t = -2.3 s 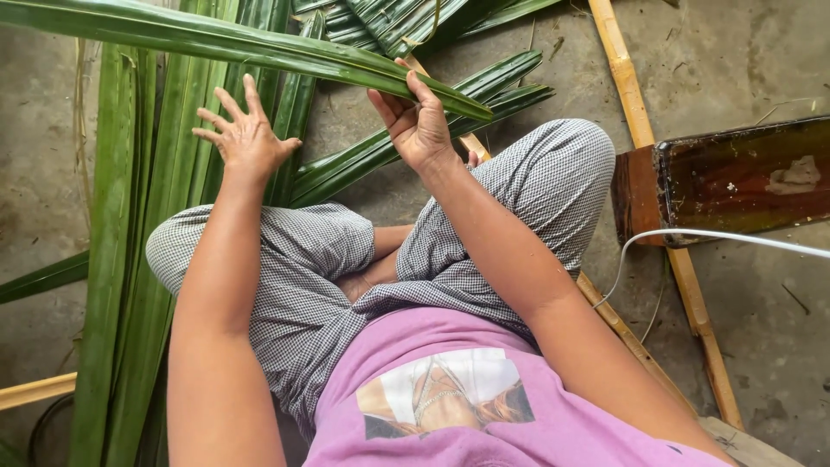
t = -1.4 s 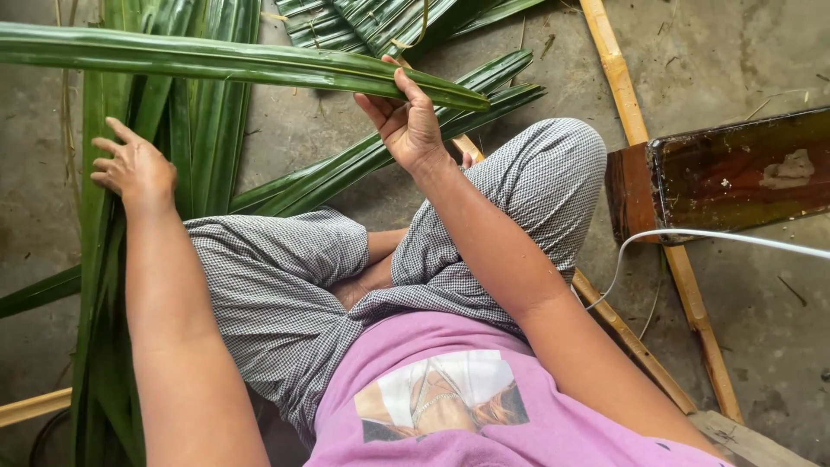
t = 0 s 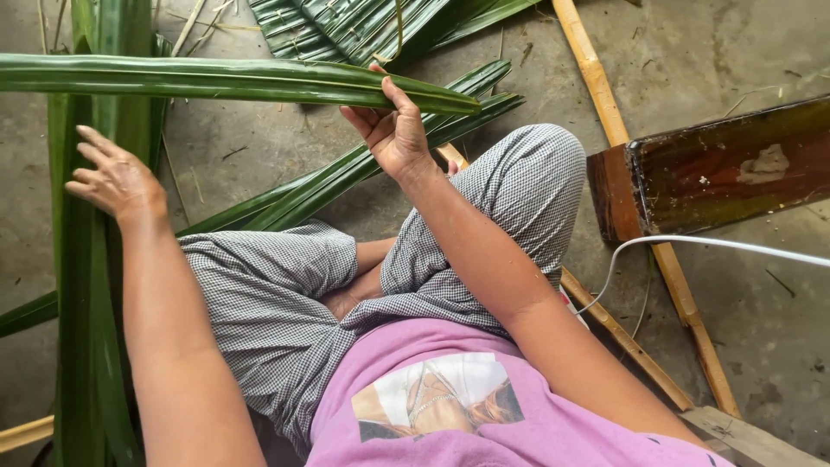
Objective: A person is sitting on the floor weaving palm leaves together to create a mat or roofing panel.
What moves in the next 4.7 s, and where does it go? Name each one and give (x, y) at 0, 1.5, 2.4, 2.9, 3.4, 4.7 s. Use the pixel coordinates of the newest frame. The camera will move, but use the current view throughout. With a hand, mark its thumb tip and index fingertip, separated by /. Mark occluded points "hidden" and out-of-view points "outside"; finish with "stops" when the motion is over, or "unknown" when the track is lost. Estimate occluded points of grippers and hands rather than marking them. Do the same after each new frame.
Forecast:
long green palm leaves: (240, 79) (274, 210) (279, 213) (284, 210) (279, 214) (285, 207)
pile of green palm leaves: (101, 221) (135, 204) (116, 197) (116, 188) (113, 200) (89, 187)
left hand: (135, 183)/(84, 126) (169, 167)/(75, 142) (208, 135)/(169, 74) (189, 158)/(116, 92) (139, 195)/(93, 150) (148, 167)/(136, 115)
right hand: (388, 79)/(374, 65) (359, 107)/(344, 112) stops

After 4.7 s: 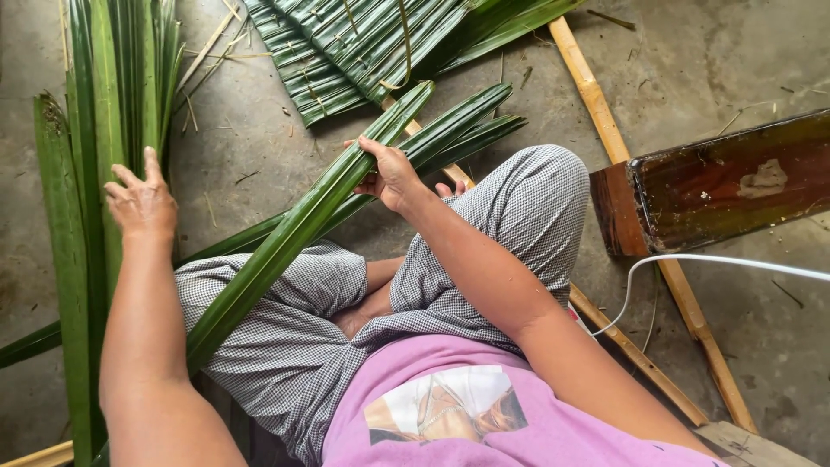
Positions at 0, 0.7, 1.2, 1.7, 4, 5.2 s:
long green palm leaves: (292, 233) (289, 234) (256, 207) (242, 107) (263, 163) (288, 146)
pile of green palm leaves: (104, 221) (110, 230) (128, 258) stops
single narrow palm leaf: hidden hidden (231, 165) (238, 149) (82, 190) hidden
left hand: (158, 197)/(148, 148) (153, 214)/(129, 174) (119, 140)/(89, 108) (234, 173)/(237, 173) (50, 251)/(58, 180) (358, 148)/(355, 152)
right hand: (362, 139)/(347, 144) (364, 137)/(349, 142) (367, 128)/(352, 126) (400, 113)/(392, 102) (394, 117)/(391, 103) (393, 98)/(390, 111)

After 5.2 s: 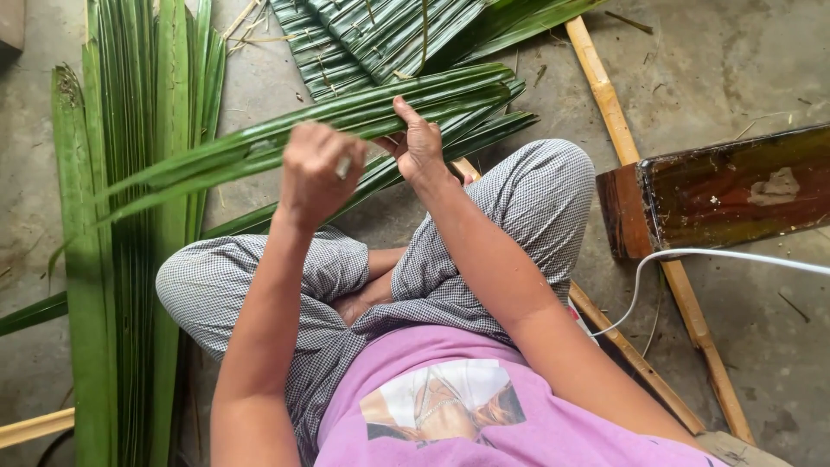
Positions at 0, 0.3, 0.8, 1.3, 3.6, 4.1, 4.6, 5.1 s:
long green palm leaves: (292, 140) (290, 110) (291, 108) (291, 106) (331, 33) (328, 34) (241, 87) (250, 130)
dark glossy palm leaves: (357, 188) (357, 188) (305, 215) (306, 213) hidden hidden outside (126, 240)
left hand: (361, 144)/(357, 148) (372, 201)/(357, 155) (357, 205)/(355, 163) (371, 191)/(385, 154) unknown
right hand: (398, 94)/(396, 107) (419, 86)/(417, 99) (420, 88)/(417, 100) (419, 87)/(421, 97) (465, 63)/(453, 59) (463, 66)/(456, 57) (457, 70)/(451, 48) (440, 75)/(429, 77)

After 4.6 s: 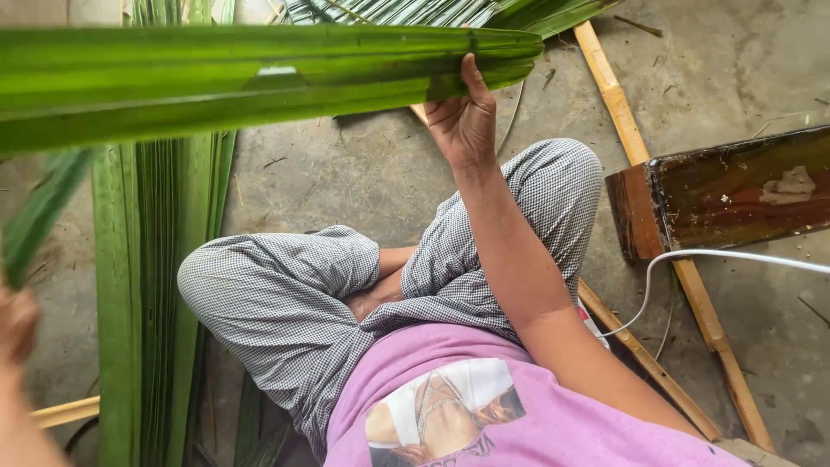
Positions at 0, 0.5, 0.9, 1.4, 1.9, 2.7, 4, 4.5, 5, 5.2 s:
long green palm leaves: (259, 78) (267, 121) (267, 171) (284, 157) (308, 157) (319, 178) (290, 117) (296, 142) (288, 144) (287, 145)
dark glossy palm leaves: (32, 221) (151, 230) (169, 193) (140, 173) stops
left hand: (19, 286)/(22, 240) (195, 156)/(181, 146) (222, 164)/(174, 122) (235, 174)/(230, 181) (342, 217)/(338, 192) (359, 153)/(345, 137) (365, 91)/(360, 66) (359, 98)/(353, 75) (347, 98)/(343, 76) (349, 101)/(346, 79)
right hand: (470, 61)/(464, 39) (454, 67)/(443, 70) (431, 86)/(425, 91) (441, 94)/(437, 104) (446, 97)/(451, 108) (446, 102)/(450, 116) (461, 85)/(447, 89) (434, 60)/(430, 74) (440, 51)/(425, 68) (434, 53)/(424, 72)

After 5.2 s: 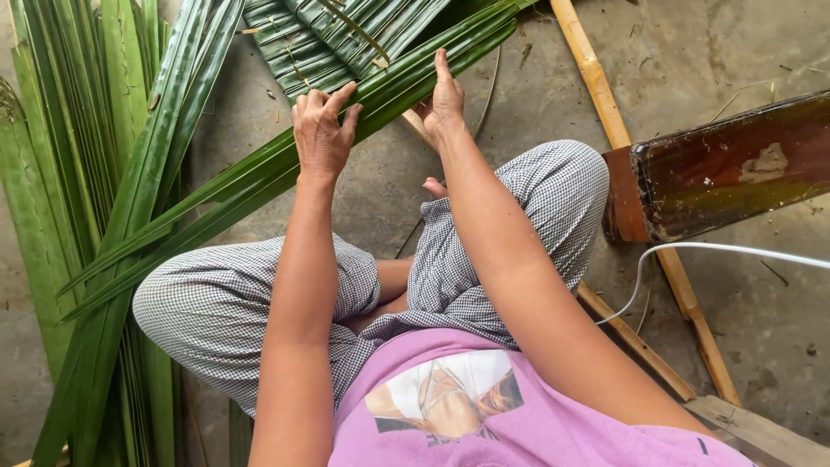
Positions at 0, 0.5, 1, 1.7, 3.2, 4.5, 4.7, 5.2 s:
long green palm leaves: (288, 158) (308, 154) (345, 153) (356, 136) (406, 87) (444, 49) stops
left hand: (355, 108)/(351, 84) (359, 112)/(353, 88) (402, 127)/(384, 91) (396, 127)/(380, 90) (392, 83)/(389, 117) (386, 79)/(388, 85) (381, 86)/(385, 90) (380, 89)/(384, 97)
right hand: (443, 50)/(430, 69) (422, 57)/(430, 70) (424, 55)/(426, 57) (411, 63)/(417, 67) (413, 71)/(423, 74) (452, 32)/(449, 42) (462, 11)/(478, 10) (435, 26)/(439, 61)

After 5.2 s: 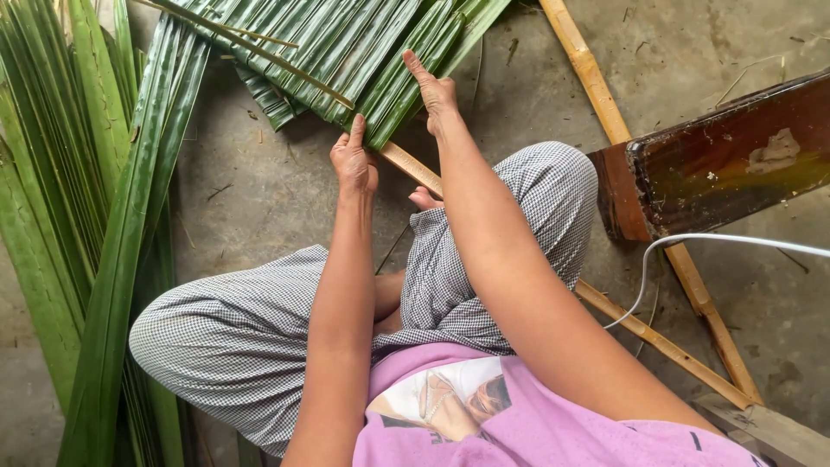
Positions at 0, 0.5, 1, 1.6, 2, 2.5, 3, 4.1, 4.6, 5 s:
long green palm leaves: (412, 75) (411, 78) (413, 90) (414, 94) (415, 83) (408, 76) (407, 74) (411, 70) (410, 63) (410, 63)
left hand: (357, 119)/(361, 126) (360, 124)/(361, 131) (348, 129)/(357, 123) (313, 118)/(329, 115) (325, 97)/(337, 107) (338, 102)/(339, 104) (347, 109)/(341, 107) (351, 108)/(338, 99) (348, 96)/(337, 85) (307, 76)/(264, 84)
right hand: (404, 54)/(414, 83) (407, 64)/(407, 72) (418, 71)/(417, 74) (421, 72)/(423, 92) (421, 60)/(421, 81) (410, 50)/(405, 60) (404, 45)/(408, 70) (373, 88)/(374, 101) (365, 85)/(363, 81) (362, 88)/(358, 84)

